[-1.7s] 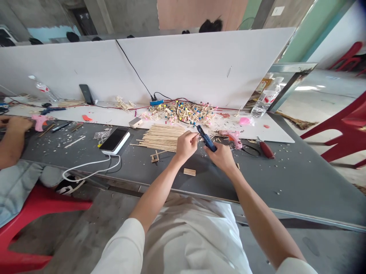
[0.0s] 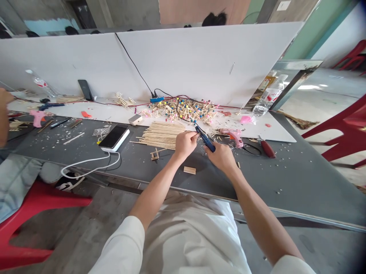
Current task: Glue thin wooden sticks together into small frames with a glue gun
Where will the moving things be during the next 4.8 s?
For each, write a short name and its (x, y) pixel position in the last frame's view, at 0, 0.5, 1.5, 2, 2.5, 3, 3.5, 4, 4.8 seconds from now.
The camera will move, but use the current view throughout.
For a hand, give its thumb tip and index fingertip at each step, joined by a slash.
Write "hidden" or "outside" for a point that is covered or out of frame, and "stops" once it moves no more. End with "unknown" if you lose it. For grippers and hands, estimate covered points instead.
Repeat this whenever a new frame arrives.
dark blue cutting shears: (208, 142) (208, 142) (238, 134) (311, 159) (312, 164) (313, 170) stops
thin wooden stick: (197, 134) (196, 134) (194, 130) (193, 129) hidden hidden hidden (192, 123) (192, 134)
pink glue gun: (236, 136) (236, 136) (236, 136) (236, 136) (236, 136) (236, 136) (244, 133) (260, 124) (254, 127)
left hand: (200, 133)/(197, 141) (200, 133)/(196, 142) (197, 131)/(198, 131) (195, 131)/(198, 131) (191, 150)/(198, 152) (185, 166)/(191, 167) (188, 166)/(192, 164) (195, 123)/(198, 124) (194, 134)/(194, 137)
right hand: (206, 147)/(209, 151) (205, 147)/(209, 152) (230, 135)/(235, 134) (298, 155)/(319, 156) unknown

